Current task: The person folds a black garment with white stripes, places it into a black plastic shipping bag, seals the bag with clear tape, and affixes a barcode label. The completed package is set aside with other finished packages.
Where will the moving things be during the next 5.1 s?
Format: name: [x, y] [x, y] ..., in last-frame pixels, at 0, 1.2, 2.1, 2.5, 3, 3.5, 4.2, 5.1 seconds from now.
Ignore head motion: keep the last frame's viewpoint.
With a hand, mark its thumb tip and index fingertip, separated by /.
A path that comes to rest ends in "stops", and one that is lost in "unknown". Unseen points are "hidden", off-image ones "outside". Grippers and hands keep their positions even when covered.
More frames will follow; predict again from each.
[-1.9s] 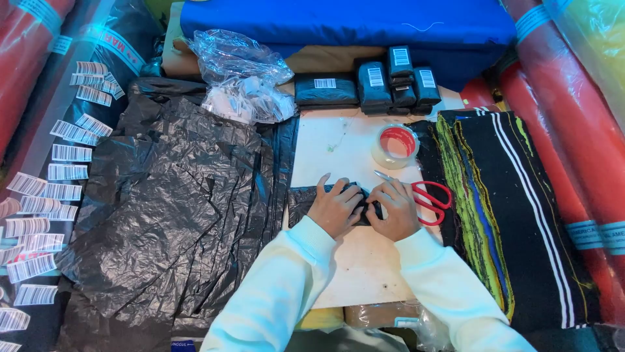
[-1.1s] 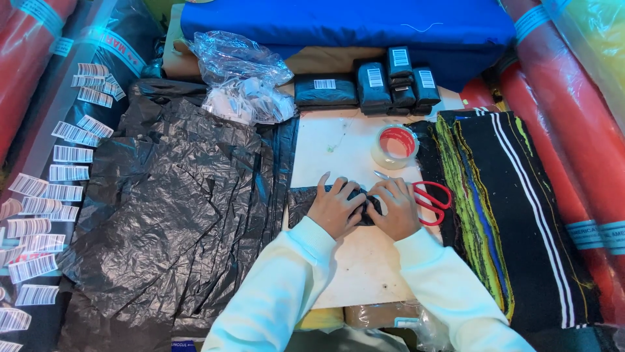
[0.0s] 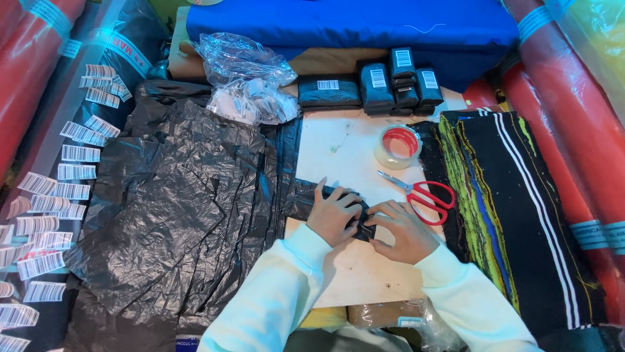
left hand: [356, 220]/[353, 218] [359, 224]/[353, 226] [359, 224]/[355, 223] [354, 221]/[356, 215] [356, 218]/[355, 214] [359, 220]/[357, 221] [357, 218]/[355, 210] [341, 229]/[348, 211]
right hand: [371, 240]/[370, 229] [368, 235]/[369, 226] [368, 230]/[370, 218] [367, 230]/[370, 222] [363, 226]/[364, 216] [365, 222]/[364, 215] [364, 217]/[366, 212] [359, 217]/[361, 215]

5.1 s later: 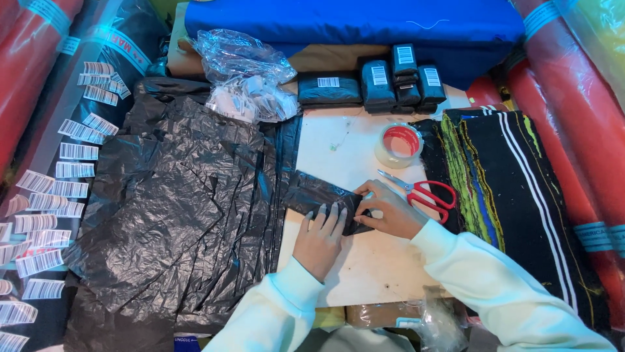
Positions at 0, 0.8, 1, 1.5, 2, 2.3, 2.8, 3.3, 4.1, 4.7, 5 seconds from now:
black plastic-wrapped package: [328, 202] [342, 190] stops
left hand: [339, 230]/[345, 212] [322, 218]/[344, 205] [324, 231]/[332, 219] [337, 220]/[332, 227] [339, 216]/[330, 224] [344, 228]/[338, 233] [345, 236]/[339, 237] [348, 230]/[343, 230] [343, 233]/[346, 211] [342, 223]/[345, 214] [342, 222]/[342, 217]
right hand: [356, 218]/[359, 216] [362, 220]/[356, 223] [360, 223]/[358, 213] [357, 220]/[359, 219] [351, 224]/[357, 223] [349, 227]/[354, 225] [354, 236]/[355, 231] [354, 233]/[356, 230] [352, 228]/[356, 226] [350, 229]/[354, 219] [349, 227]/[352, 223]

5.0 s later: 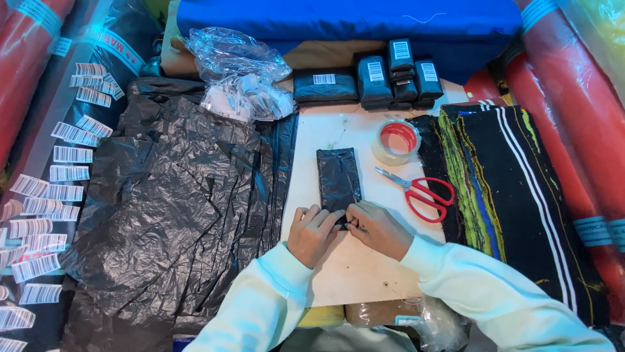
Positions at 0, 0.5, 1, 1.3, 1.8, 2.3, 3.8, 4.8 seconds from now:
left hand: [340, 221]/[340, 216] [339, 229]/[337, 229] [339, 220]/[337, 222] [341, 221]/[338, 220] [337, 214]/[337, 216] [333, 207]/[337, 207] [335, 210]/[331, 215] [336, 208]/[330, 192]
right hand: [348, 226]/[350, 222] [347, 230]/[354, 230] [350, 225]/[352, 225] [350, 220]/[352, 223] [352, 218]/[353, 215] [351, 212]/[352, 210] [352, 207]/[353, 209] [360, 190]/[355, 194]

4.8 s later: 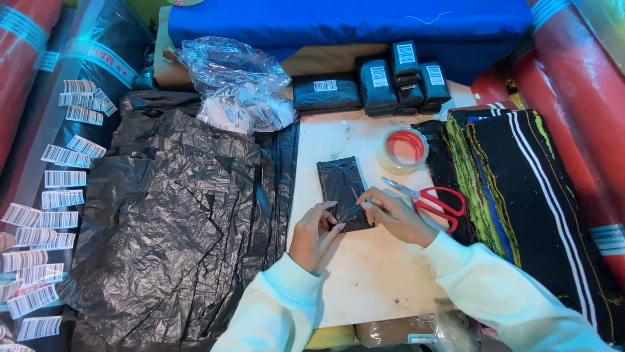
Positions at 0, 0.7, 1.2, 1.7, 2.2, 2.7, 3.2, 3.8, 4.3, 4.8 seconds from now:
left hand: [341, 224]/[335, 207] [373, 263]/[359, 230] [376, 261]/[360, 231] stops
right hand: [366, 205]/[361, 208] [356, 220]/[359, 217] [356, 220]/[358, 218] [359, 222]/[357, 219] [437, 166]/[434, 146] [415, 167]/[418, 157] [416, 167]/[419, 156] [414, 173]/[418, 166] stops

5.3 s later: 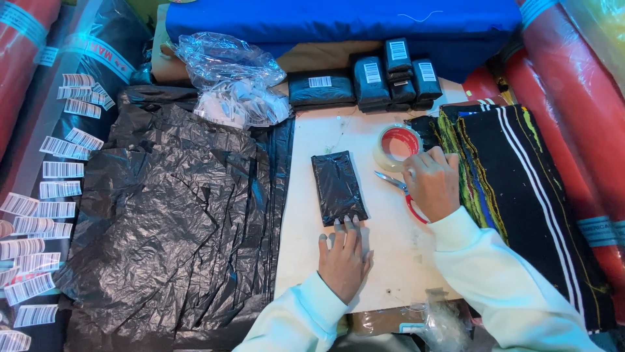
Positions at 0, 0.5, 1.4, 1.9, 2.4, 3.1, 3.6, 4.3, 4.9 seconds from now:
right hand: [402, 167]/[407, 160] [403, 162]/[408, 157] [404, 176]/[409, 181] [411, 175]/[415, 174] [406, 159]/[414, 152] [406, 157]/[418, 149] [402, 153]/[397, 141] [389, 163]/[388, 139] [390, 164]/[388, 137]

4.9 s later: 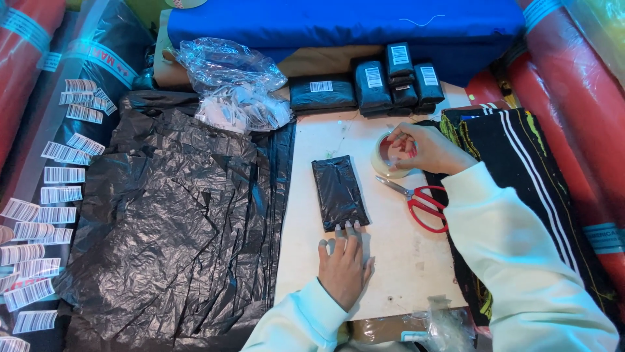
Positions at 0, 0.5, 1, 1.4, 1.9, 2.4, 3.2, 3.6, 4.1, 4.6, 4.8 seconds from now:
red-handled scissors: [417, 199] [417, 201] [432, 203] [448, 183] [441, 176] [441, 178] [426, 191] [413, 198] stops
right hand: [391, 170]/[389, 143] [429, 214]/[432, 197] [421, 219]/[419, 205] [438, 179]/[449, 200] [436, 175]/[438, 194] [430, 178]/[438, 196] [418, 197]/[438, 205] [412, 208]/[419, 203] [419, 172]/[420, 167] [395, 149]/[401, 134] [402, 146]/[405, 134]

